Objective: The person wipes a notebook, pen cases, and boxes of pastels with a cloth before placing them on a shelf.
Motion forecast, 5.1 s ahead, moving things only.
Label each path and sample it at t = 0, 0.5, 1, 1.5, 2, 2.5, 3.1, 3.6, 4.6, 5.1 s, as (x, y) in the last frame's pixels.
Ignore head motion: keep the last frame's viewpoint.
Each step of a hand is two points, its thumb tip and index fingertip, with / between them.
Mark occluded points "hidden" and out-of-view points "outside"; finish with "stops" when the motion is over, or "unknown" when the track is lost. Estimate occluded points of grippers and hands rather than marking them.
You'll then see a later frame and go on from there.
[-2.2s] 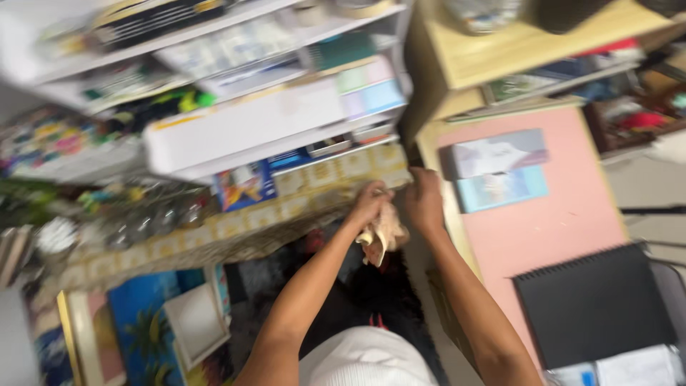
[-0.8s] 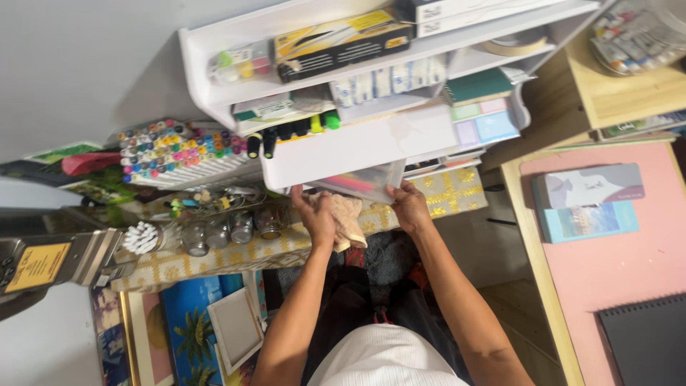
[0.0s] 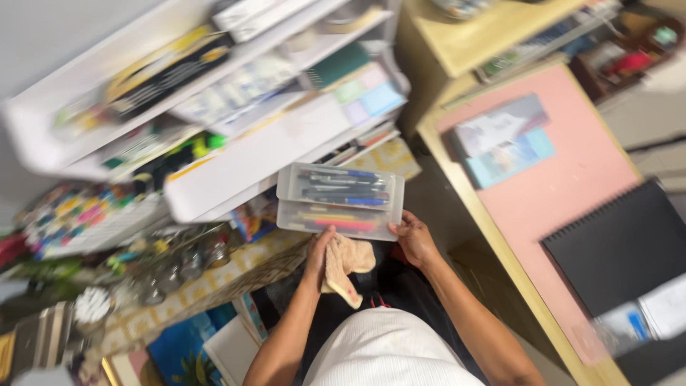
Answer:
peach cleaning cloth: (347, 265) (474, 300) (534, 268) (501, 268) (549, 297) outside outside outside outside outside
clear plastic pen cases: (340, 202) (499, 235) (520, 201) (522, 185) (534, 146) stops
left hand: (330, 227)/(339, 222) (487, 261)/(496, 281) (531, 224)/(548, 247) (528, 229)/(536, 249) (605, 274)/(578, 277) outside outside outside outside outside
right hand: (390, 224)/(389, 210) (551, 264)/(546, 251) (577, 200)/(578, 191) (576, 216)/(588, 210) (549, 304)/(554, 297) outside outside outside outside outside

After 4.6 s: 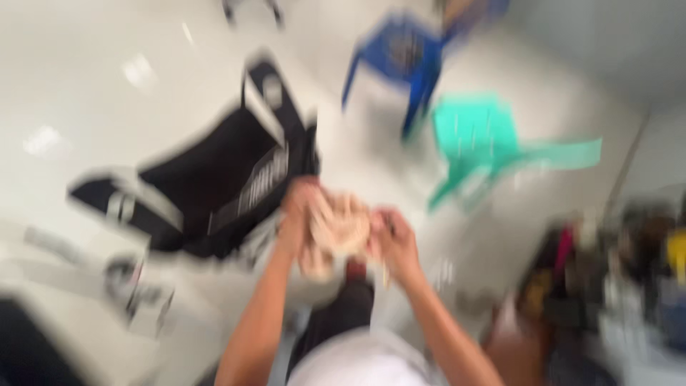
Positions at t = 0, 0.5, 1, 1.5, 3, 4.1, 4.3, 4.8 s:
peach cleaning cloth: (338, 227) (342, 53) outside outside outside outside outside outside
left hand: (322, 200)/(328, 190) (325, 49)/(321, 38) outside outside outside outside outside outside
right hand: (374, 215)/(371, 210) (361, 25)/(358, 28) outside outside outside outside outside unknown

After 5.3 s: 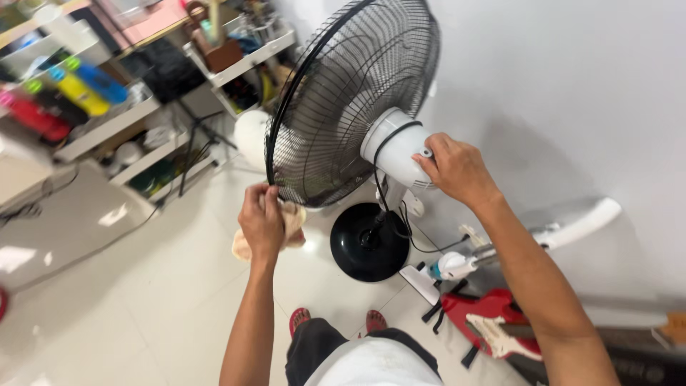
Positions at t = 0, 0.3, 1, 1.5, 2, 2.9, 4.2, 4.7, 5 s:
peach cleaning cloth: (283, 227) (284, 226) (133, 384) outside outside outside outside outside outside
standing electric fan: (367, 123) (363, 116) (271, 221) hidden hidden hidden hidden hidden hidden
left hand: (273, 188)/(270, 189) (272, 178)/(269, 180) outside/(75, 379) outside outside outside outside outside outside
right hand: (417, 157)/(432, 148) (414, 150)/(428, 140) (153, 369)/(143, 349) outside outside outside outside outside outside

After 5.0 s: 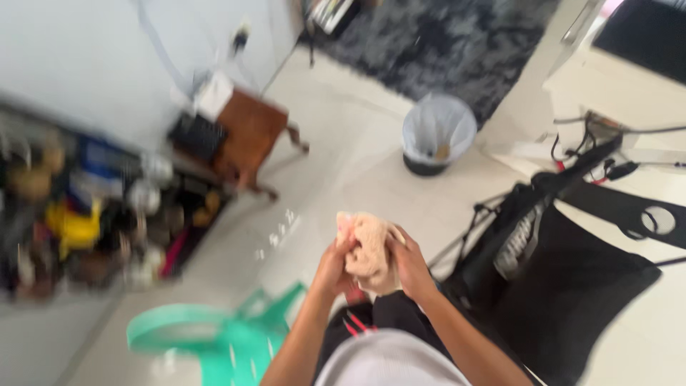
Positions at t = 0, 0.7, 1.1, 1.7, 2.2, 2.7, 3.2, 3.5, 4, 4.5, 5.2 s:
peach cleaning cloth: (368, 250) outside outside outside outside outside outside outside outside outside outside
left hand: (351, 234)/(361, 227) outside outside outside outside outside outside outside outside outside outside
right hand: (391, 233)/(378, 225) outside outside outside outside outside outside outside outside outside outside

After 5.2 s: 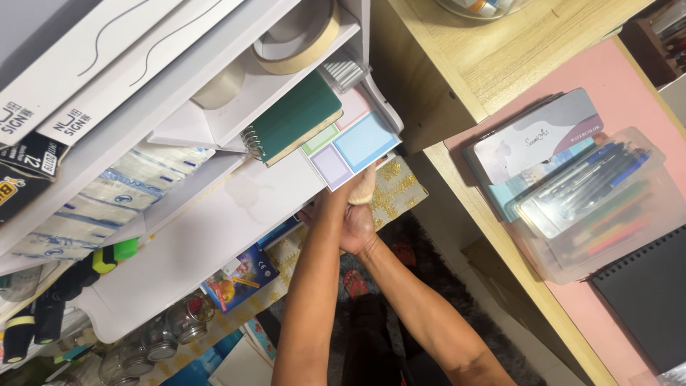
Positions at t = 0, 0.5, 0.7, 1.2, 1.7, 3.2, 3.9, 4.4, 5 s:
peach cleaning cloth: (364, 184) (425, 213) (404, 223) (404, 153) hidden (260, 373) (257, 313) (422, 266) (377, 178)
left hand: (360, 143)/(353, 148) (431, 215)/(418, 205) (410, 208)/(400, 209) (401, 153)/(391, 144) (332, 119)/(319, 110) (289, 372)/(292, 369) (262, 275)/(244, 275) (436, 266)/(437, 252) (392, 200)/(394, 177)
right hand: (346, 183)/(316, 186) (360, 204)/(332, 195) (409, 219)/(386, 224) (412, 168)/(388, 152) (314, 229)/(287, 239) (282, 282)/(276, 286) (402, 226)/(401, 224) (462, 277)/(452, 274) (529, 239)/(519, 234)

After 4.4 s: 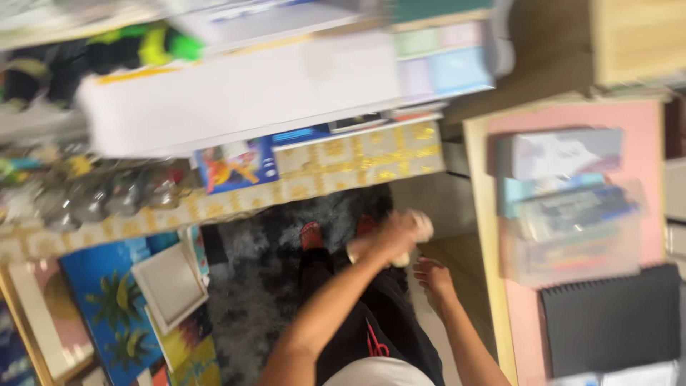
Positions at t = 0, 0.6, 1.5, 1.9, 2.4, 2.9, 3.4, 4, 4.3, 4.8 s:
peach cleaning cloth: (399, 236) (400, 138) (458, 144) (460, 144) (532, 194) (481, 220) (446, 194) (452, 263) (456, 146) (481, 189)
grey and purple pencil tin: (565, 153) (565, 153) (549, 158) (566, 158) (533, 215) (498, 271) (456, 283) (506, 245) (494, 254) (494, 250)
left hand: (412, 240)/(418, 229) (403, 164)/(415, 143) (504, 159)/(494, 141) (503, 149)/(486, 133) (520, 233)/(518, 214) (485, 267)/(497, 238) (450, 197)/(441, 195) (456, 225)/(489, 234) (464, 177)/(468, 162) (489, 205)/(502, 172)
right hand: (426, 260)/(417, 255) (512, 241)/(504, 235) (574, 130)/(583, 137) (590, 132)/(588, 140) (568, 215)/(547, 206) (501, 264)/(490, 259) (491, 305)/(482, 298) (524, 281)/(501, 256) (508, 276)/(496, 264) (502, 256)/(488, 241)

